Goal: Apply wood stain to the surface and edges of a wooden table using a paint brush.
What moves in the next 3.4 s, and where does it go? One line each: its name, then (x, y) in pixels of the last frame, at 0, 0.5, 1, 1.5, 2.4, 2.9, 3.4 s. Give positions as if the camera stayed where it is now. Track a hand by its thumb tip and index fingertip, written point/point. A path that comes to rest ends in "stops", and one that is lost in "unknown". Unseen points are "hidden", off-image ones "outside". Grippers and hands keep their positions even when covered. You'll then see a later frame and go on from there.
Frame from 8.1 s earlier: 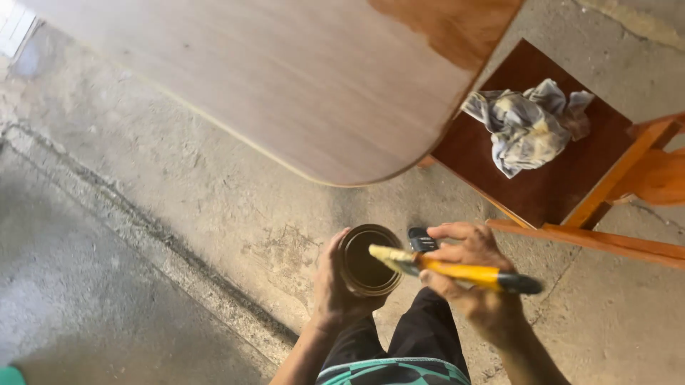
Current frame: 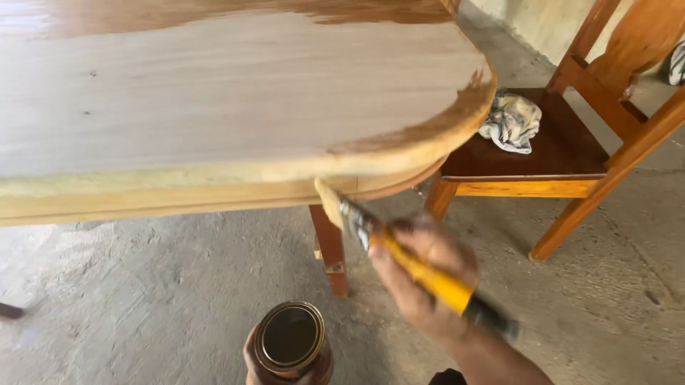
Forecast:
yellow-handled paint brush: (405, 257) (543, 184) (294, 302) (306, 338) (317, 346) (388, 292) (382, 225)
open can of wood stain: (290, 340) (287, 342) (284, 343) (297, 359) (313, 349) (303, 353) (292, 359)
right hand: (391, 245)/(400, 237) (515, 170)/(527, 171) (278, 306)/(285, 300) (305, 352)/(300, 319) (307, 353)/(317, 344) (372, 295)/(375, 291) (355, 218)/(374, 206)

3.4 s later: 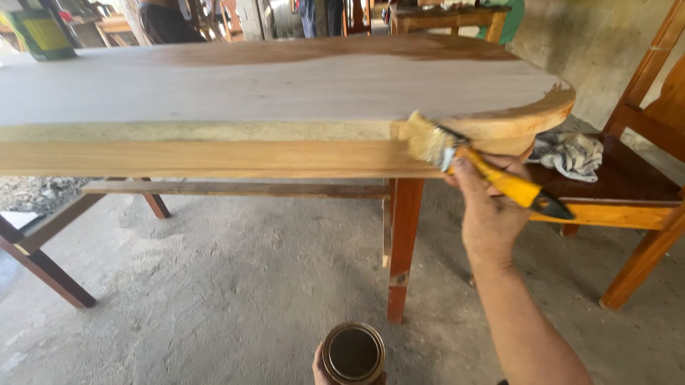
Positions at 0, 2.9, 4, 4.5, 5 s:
yellow-handled paint brush: (484, 169) (531, 164) (559, 140) (506, 178) (475, 189)
open can of wood stain: (353, 355) hidden hidden hidden (339, 357)
right hand: (464, 162)/(475, 157) (518, 157)/(528, 156) (549, 135)/(559, 133) (504, 168)/(503, 169) unknown

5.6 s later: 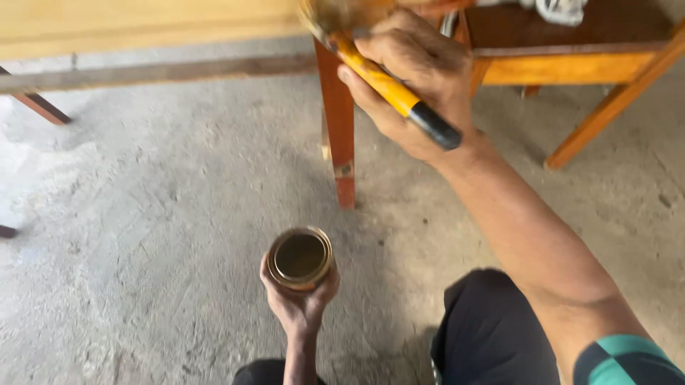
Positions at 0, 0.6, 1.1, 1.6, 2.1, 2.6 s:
yellow-handled paint brush: (369, 71) (428, 13) (512, 2) (315, 64) (549, 15) (466, 12)
open can of wood stain: (301, 259) (293, 253) (286, 253) (290, 259) (297, 261) (300, 259)
right hand: (346, 61)/(367, 52) (422, 27)/(423, 8) (505, 16)/outside (312, 43)/(316, 36) outside/(531, 3) (437, 14)/(451, 6)

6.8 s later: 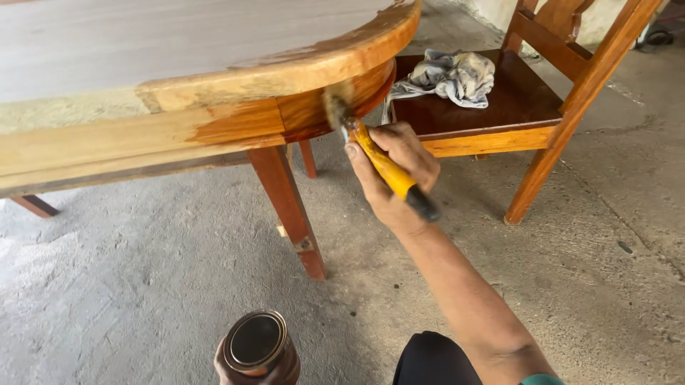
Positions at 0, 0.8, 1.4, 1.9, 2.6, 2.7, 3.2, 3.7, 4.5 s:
yellow-handled paint brush: (372, 152) (329, 142) (466, 53) (303, 142) (176, 173) (236, 152) (82, 160) outside (268, 341)
open can of wood stain: hidden (243, 348) (241, 349) (237, 349) (226, 355) (225, 356) (228, 352) (230, 356) (262, 360)
right hand: (360, 140)/(374, 136) (319, 142)/(332, 130) (451, 39)/(459, 41) (287, 125)/(297, 121) (175, 158)/(155, 160) (235, 138)/(218, 139) (82, 145)/(103, 143) outside (271, 353)/(268, 337)

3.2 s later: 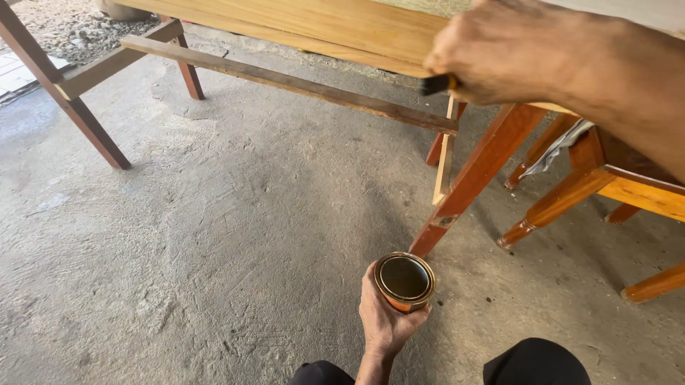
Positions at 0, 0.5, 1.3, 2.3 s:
yellow-handled paint brush: (449, 79) (377, 68) (434, 291) (445, 270)
open can of wood stain: (404, 281) (404, 286) (429, 303) (436, 290)
left hand: (427, 303)/(381, 261) (426, 307)/(380, 264) (437, 313)/(411, 279) (453, 320)/(419, 266)
right hand: (461, 69)/(480, 73) (385, 63)/(401, 74) (434, 302)/(435, 288) (449, 283)/(449, 271)

